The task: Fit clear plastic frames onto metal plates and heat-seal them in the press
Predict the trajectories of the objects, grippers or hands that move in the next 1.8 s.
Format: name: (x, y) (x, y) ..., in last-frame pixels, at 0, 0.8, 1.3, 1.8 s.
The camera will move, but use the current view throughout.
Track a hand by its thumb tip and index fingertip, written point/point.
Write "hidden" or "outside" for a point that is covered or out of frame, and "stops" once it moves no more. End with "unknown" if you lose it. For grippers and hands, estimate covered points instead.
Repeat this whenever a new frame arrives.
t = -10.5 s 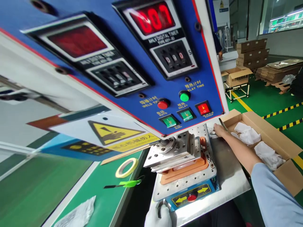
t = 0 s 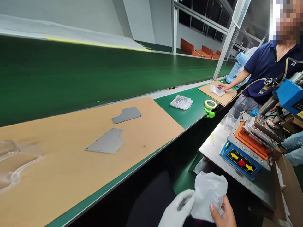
white protective bag: (209, 195) (219, 211) outside (215, 226)
left hand: (195, 196)/(197, 195) (215, 216)/(222, 217) (205, 214)/(201, 215) outside/(205, 210)
right hand: (213, 202)/(214, 191) (222, 221)/(222, 199) outside/(219, 209) (238, 210)/(233, 213)

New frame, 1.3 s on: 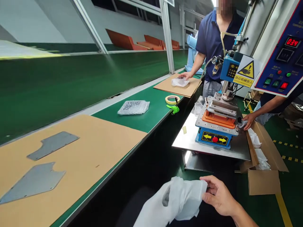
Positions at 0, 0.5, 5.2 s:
white protective bag: (187, 198) (197, 193) hidden
left hand: (183, 189)/(181, 192) (190, 196)/(186, 187) outside
right hand: (201, 200)/(198, 181) (215, 173)/(214, 178) outside/(160, 226)

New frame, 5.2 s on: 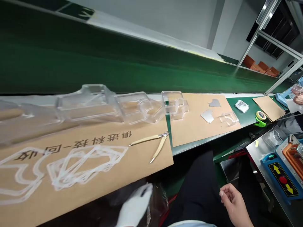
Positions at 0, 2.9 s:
left hand: (152, 189)/(153, 190) (136, 119)/(133, 120)

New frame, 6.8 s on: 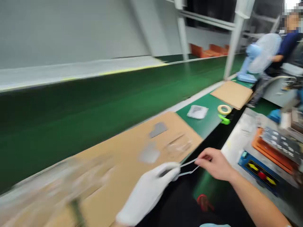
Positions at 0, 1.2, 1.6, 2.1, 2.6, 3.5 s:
clear molded plastic frame: (178, 146) (178, 146) (178, 146) (176, 143) (177, 140) (179, 152)
single thin white outline frame: (187, 168) (176, 140) (177, 141) (176, 142) (178, 140) (180, 149)
right hand: (193, 162)/(196, 163) (180, 132)/(181, 130) (184, 138)/(185, 132) (184, 141)/(184, 133) (184, 138)/(182, 129) (182, 145)/(186, 144)

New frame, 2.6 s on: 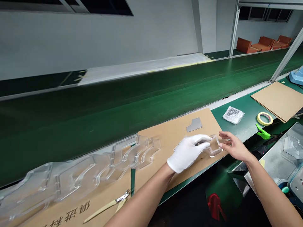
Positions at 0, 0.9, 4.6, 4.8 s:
clear molded plastic frame: (213, 146) (214, 156) hidden hidden
single thin white outline frame: (213, 145) (214, 159) hidden hidden
right hand: (219, 144)/(218, 133) (218, 156)/(221, 155) unknown

